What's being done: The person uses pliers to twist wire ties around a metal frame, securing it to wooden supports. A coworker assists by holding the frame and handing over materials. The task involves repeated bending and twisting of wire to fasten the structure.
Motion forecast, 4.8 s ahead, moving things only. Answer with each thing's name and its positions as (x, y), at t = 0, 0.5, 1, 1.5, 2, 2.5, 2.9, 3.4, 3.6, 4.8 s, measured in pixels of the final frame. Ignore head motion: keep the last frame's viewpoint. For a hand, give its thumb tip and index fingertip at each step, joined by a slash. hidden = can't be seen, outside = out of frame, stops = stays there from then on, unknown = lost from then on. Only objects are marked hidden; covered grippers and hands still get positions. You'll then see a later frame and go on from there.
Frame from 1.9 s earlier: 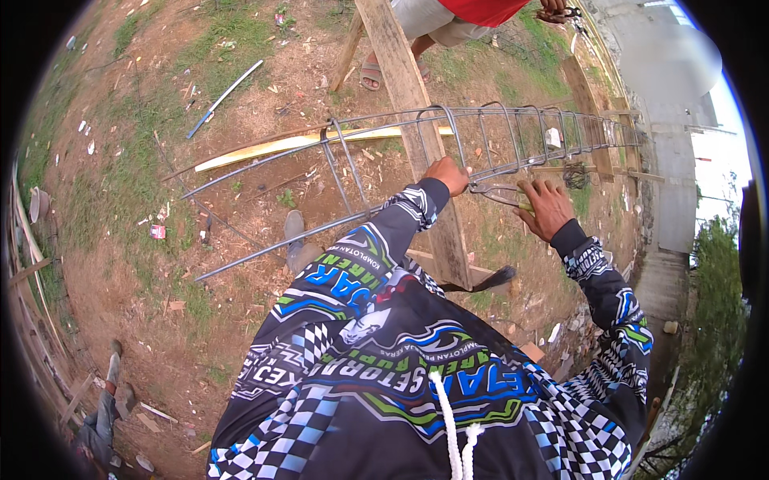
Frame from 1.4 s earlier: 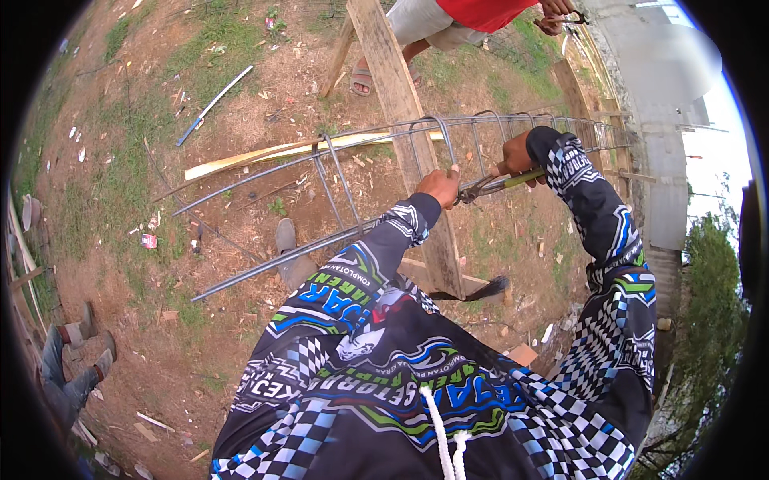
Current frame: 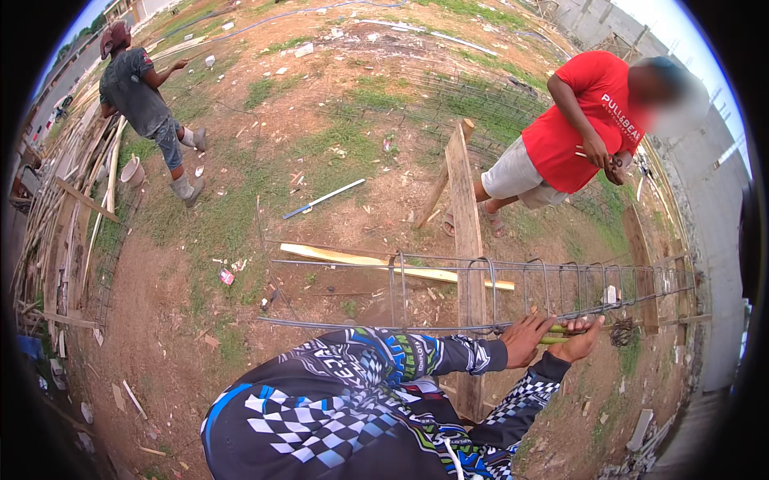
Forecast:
green-handled pliers: (548, 334) (543, 333) (547, 328) (544, 330) (550, 326) (551, 332) (564, 344) (493, 418) (458, 443) outside
left hand: (540, 346)/(550, 322) (533, 350)/(541, 333) (539, 342)/(543, 318) (536, 347)/(541, 331) (532, 342)/(543, 312) (541, 333)/(540, 335) (562, 333)/(551, 325) (471, 431)/(481, 413) (457, 441)/(463, 429) (505, 357)/(499, 360)
right hand: (605, 322)/(587, 329) (589, 321)/(576, 321) (586, 316)/(568, 315) (582, 314)/(565, 323) (571, 301)/(564, 312) (594, 337)/(568, 343) (607, 368)/(577, 370) (484, 391)/(460, 370) (430, 429)/(424, 416) outside

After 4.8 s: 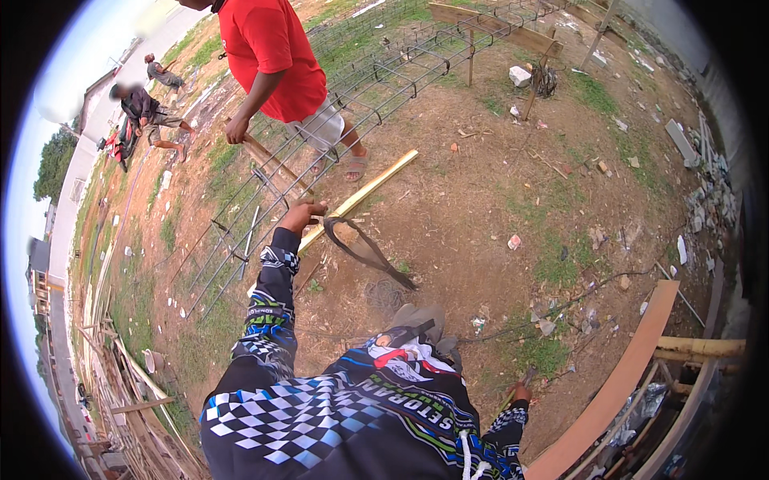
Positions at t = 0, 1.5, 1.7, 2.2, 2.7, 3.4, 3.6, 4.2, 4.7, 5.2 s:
green-handled pliers: (529, 377) (463, 75) (445, 78) (438, 82) stops
thin piece of tie wire: hidden hidden outside (427, 116) (410, 125) (352, 215) (348, 228) (495, 314) (492, 324) (491, 333)
left hand: (323, 202)/(327, 207) outside/(185, 477) outside (439, 112)/(434, 103) (455, 124)/(445, 125) (370, 225)/(343, 238) (379, 256)/(352, 258) (518, 399)/(498, 407) (522, 408)/(502, 415) (516, 419)/(497, 425)
right hand: (517, 380)/(514, 384) (461, 78)/(464, 83) (439, 84)/(444, 89) (423, 97)/(417, 124) (358, 115)/(368, 134) (411, 190)/(428, 190) (411, 197)/(417, 196) (402, 163)/(416, 166) (420, 165)/(429, 162) (421, 164)/(424, 159)

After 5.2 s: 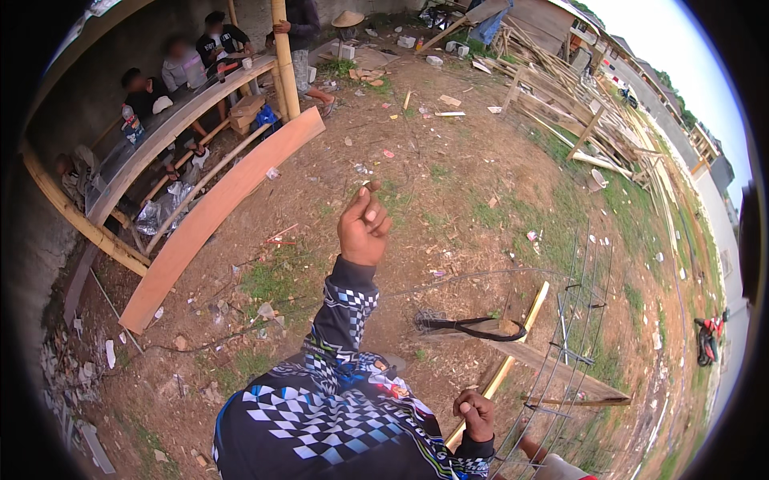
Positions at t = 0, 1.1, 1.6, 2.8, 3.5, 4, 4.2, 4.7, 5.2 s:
thin piece of tie wire: (390, 258) (386, 264) (486, 333) (516, 397) (517, 402) (516, 404) (517, 404) stops
left hand: (361, 189)/(376, 185) (357, 194)/(371, 189) (493, 292)/(503, 295) (535, 391)/(540, 385) (532, 393)/(535, 391) (532, 402)/(534, 404) (533, 397)/(536, 401) (531, 405)/(524, 396) (531, 404)/(526, 400)
right hand: (464, 404)/(458, 415) (450, 410)/(440, 400) (450, 408)/(450, 402) (488, 413)/(484, 409) (502, 406)/(499, 406) (503, 403)/(501, 404) (500, 401)/(499, 401) (510, 407)/(505, 396) (522, 409)/(509, 392)

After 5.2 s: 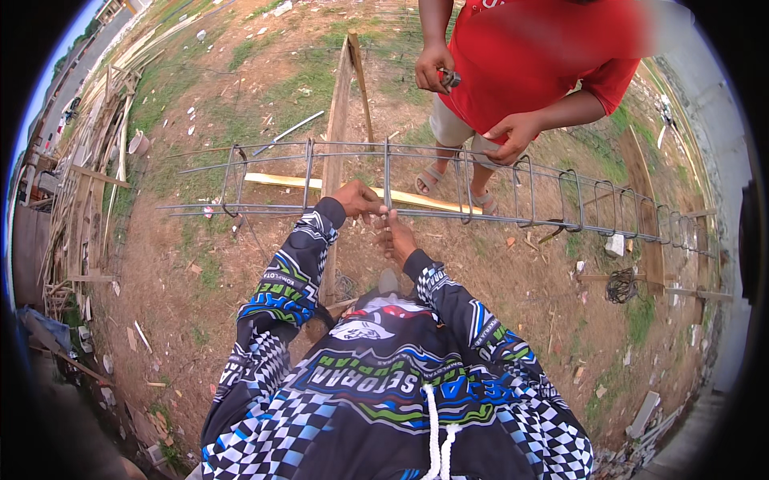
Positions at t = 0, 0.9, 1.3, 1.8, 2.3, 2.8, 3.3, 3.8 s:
thin piece of tie wire: (383, 217) (387, 213) (393, 210) (397, 210) (394, 208) (390, 215) (388, 223) (396, 217)
right hand: (394, 209)/(378, 228) (391, 220)/(392, 225) (401, 215)/(401, 217) (405, 209)/(415, 203) (407, 203)/(417, 200) (403, 235)/(406, 212) (391, 253)/(390, 239) (409, 223)/(409, 223)

